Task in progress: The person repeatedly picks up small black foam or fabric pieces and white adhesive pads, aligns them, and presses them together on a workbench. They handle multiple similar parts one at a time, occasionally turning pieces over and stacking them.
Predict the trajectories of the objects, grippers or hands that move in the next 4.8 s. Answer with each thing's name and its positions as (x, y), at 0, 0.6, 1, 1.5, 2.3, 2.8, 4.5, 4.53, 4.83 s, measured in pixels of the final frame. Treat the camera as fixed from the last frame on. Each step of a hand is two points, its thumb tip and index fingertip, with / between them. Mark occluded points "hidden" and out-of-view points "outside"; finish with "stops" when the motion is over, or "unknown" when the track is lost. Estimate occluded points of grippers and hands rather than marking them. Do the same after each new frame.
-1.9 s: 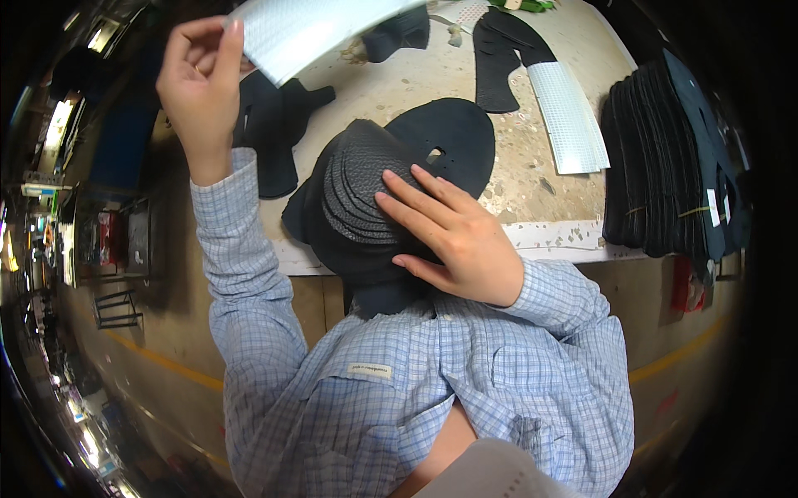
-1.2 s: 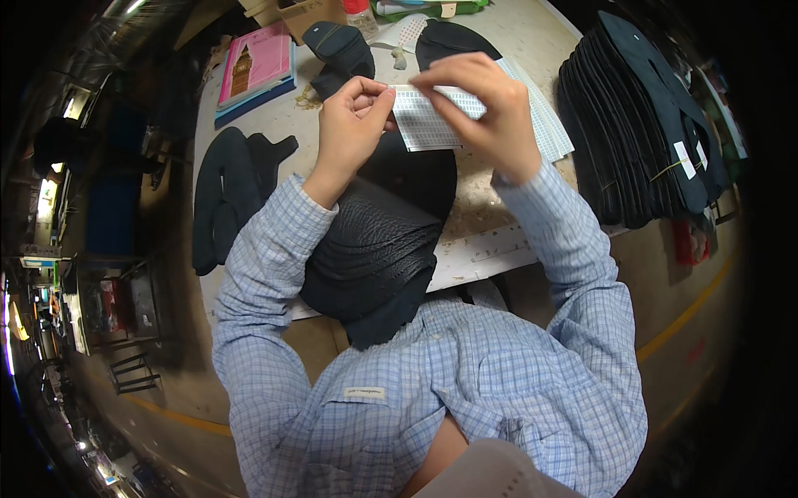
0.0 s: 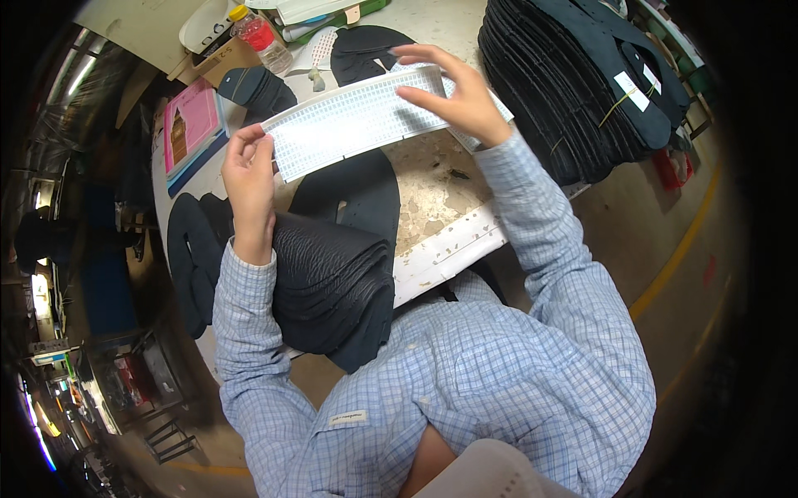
stack of black shoe uppers: (334, 259) (334, 259) (334, 259) (334, 259) (333, 255) (332, 252) (331, 258) (329, 261) (309, 291)
white sticker sheet: (355, 122) (368, 182) (376, 180) (376, 181) (442, 80) stops
left hand: (270, 136)/(267, 125) (357, 149)/(359, 138) (363, 154)/(365, 150) (361, 151)/(362, 144) (323, 193)/(330, 155) (326, 175)/(320, 164) (331, 180)/(327, 161) (327, 181)/(324, 163) (320, 224)/(322, 200)
right hand: (399, 93)/(395, 57) (375, 159)/(362, 113) (398, 145)/(365, 116) (393, 147)/(378, 90) (368, 154)/(371, 146) (363, 130)/(365, 124) (380, 115)/(369, 99) (384, 109)/(373, 93) (310, 103)/(296, 92)

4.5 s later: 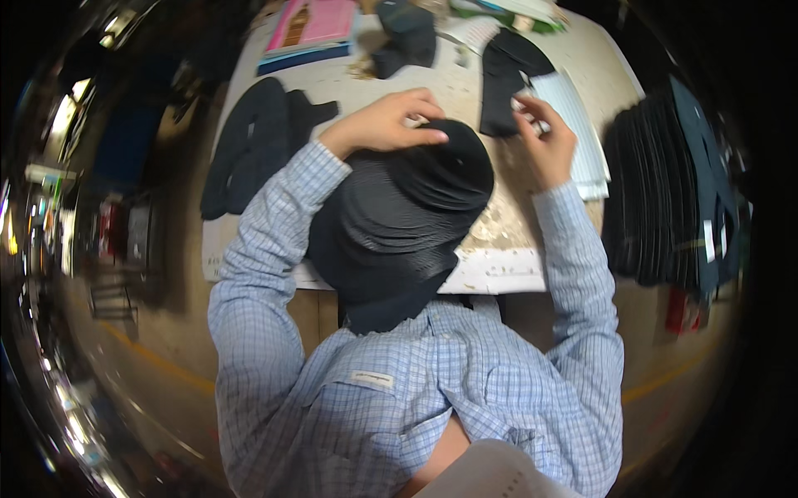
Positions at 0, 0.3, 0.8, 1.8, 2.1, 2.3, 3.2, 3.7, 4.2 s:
stack of black shoe uppers: (401, 218) (373, 237) (354, 245) (362, 244) (365, 248) (371, 248) (404, 198) (403, 179) (308, 254)
single black shoe upper: (256, 131) (256, 131) (262, 143) (229, 52) outside (452, 119) (523, 140) hidden hidden
left hand: (436, 146)/(440, 129) (420, 181)/(431, 161) (429, 199)/(430, 165) (425, 197)/(429, 167) (422, 192)/(425, 167) (416, 187)/(421, 165) (376, 230)/(399, 189) (363, 278)/(371, 235) (315, 188)/(389, 173)
right hand: (514, 119)/(513, 100) (458, 72)/(451, 54) (273, 82)/(268, 70) outside outside (423, 72)/(411, 58) (516, 154)/(478, 127) (421, 196)/(485, 97) (348, 322)/(290, 306)

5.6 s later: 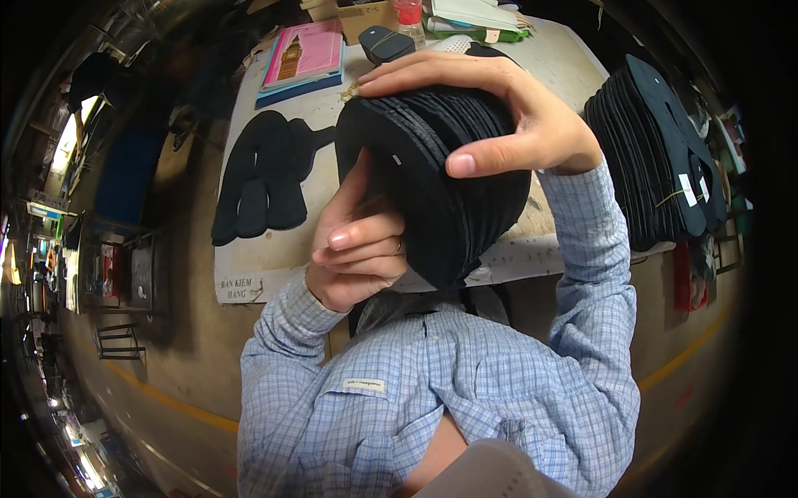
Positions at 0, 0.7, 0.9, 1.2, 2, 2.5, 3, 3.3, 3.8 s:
stack of black shoe uppers: (443, 181) (415, 214) (365, 162) (349, 133) (400, 177) (402, 183) (403, 183) (403, 183) (397, 190)
left hand: (362, 152)/(411, 166) (295, 175)/(364, 188) (227, 126)/(296, 112) (296, 208)/(283, 150) (319, 227)/(320, 194) (395, 232)/(410, 217) (334, 228)/(355, 197) (294, 229)/(318, 233) (335, 253)/(332, 243)
right hand: (444, 172)/(367, 84) (442, 211)/(354, 144) (393, 155)/(337, 50) (330, 146)/(320, 17) (396, 111)/(408, 94) (491, 174)/(461, 156) (530, 192)/(487, 168) (412, 228)/(385, 232) (360, 259)/(374, 231)

